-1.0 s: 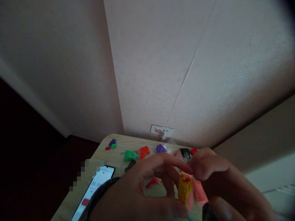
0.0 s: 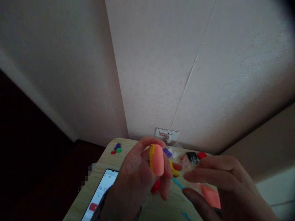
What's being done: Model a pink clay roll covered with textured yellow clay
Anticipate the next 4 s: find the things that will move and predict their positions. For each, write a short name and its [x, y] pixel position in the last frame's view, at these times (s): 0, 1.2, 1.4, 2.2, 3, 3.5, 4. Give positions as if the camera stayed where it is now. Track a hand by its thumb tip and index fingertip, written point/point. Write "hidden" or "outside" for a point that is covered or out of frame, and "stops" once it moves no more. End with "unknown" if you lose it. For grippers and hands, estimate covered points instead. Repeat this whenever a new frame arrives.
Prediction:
pink clay roll with yellow textured covering: [157, 160] [169, 166] [168, 165] [176, 168] [178, 177] [195, 191] [185, 183]
yellow clay strip: [174, 169] hidden hidden hidden [168, 176] [182, 190] [173, 183]
left hand: [153, 161]/[163, 147] [174, 180]/[171, 154] [172, 179]/[171, 154] [187, 184]/[180, 161] [193, 195]/[184, 167] outside/[199, 181] [196, 204]/[187, 170]

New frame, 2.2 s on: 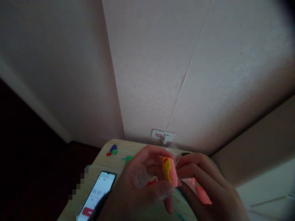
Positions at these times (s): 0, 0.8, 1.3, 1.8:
pink clay roll with yellow textured covering: [170, 171] [172, 180] [188, 192] [178, 185]
yellow clay strip: hidden [162, 178] [175, 192] [167, 185]
left hand: [180, 187]/[174, 164] [185, 197]/[178, 170] outside/[192, 183] [188, 206]/[181, 172]
right hand: [176, 178]/[176, 185] [174, 184]/[176, 186] [202, 172]/[198, 171] [209, 179]/[211, 182]

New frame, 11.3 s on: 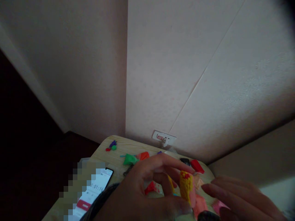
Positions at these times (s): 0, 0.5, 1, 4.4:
pink clay roll with yellow textured covering: [188, 188] [167, 171] [172, 172] [180, 178]
yellow clay strip: [171, 183] [177, 191] [183, 197] [175, 205]
left hand: [195, 212]/[191, 175] [176, 172]/[174, 155] [177, 179]/[178, 160] [193, 198]/[186, 169]

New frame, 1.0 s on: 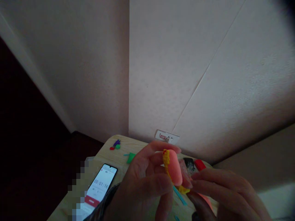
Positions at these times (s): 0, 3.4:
pink clay roll with yellow textured covering: [173, 167] [181, 173]
yellow clay strip: [183, 190] [176, 198]
left hand: [177, 173]/[179, 156] [192, 190]/[187, 165]
right hand: [189, 185]/[186, 183] [206, 185]/[203, 190]

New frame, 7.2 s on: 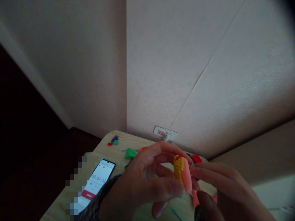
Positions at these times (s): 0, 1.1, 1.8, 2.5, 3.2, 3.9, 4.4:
pink clay roll with yellow textured covering: [183, 173] [182, 166] [181, 164] [181, 165] [181, 165] [187, 174] [193, 189]
left hand: [191, 189]/[186, 164] [190, 176]/[186, 163] [189, 173]/[184, 159] [191, 175]/[184, 161] [192, 175]/[183, 160] [199, 189]/[192, 167] [205, 215]/[194, 180]

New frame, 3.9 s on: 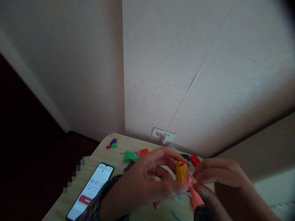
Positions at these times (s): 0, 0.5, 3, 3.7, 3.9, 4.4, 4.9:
pink clay roll with yellow textured covering: [183, 176] [188, 190] [193, 193] [164, 153] [162, 153] [167, 156] [171, 159]
yellow clay strip: hidden [172, 186] [176, 191] [171, 173] [170, 173] [170, 175] [174, 182]
left hand: [193, 190]/[187, 169] [199, 214]/[189, 181] [201, 217]/[194, 190] [164, 153]/[169, 144] [165, 152]/[170, 145] unknown

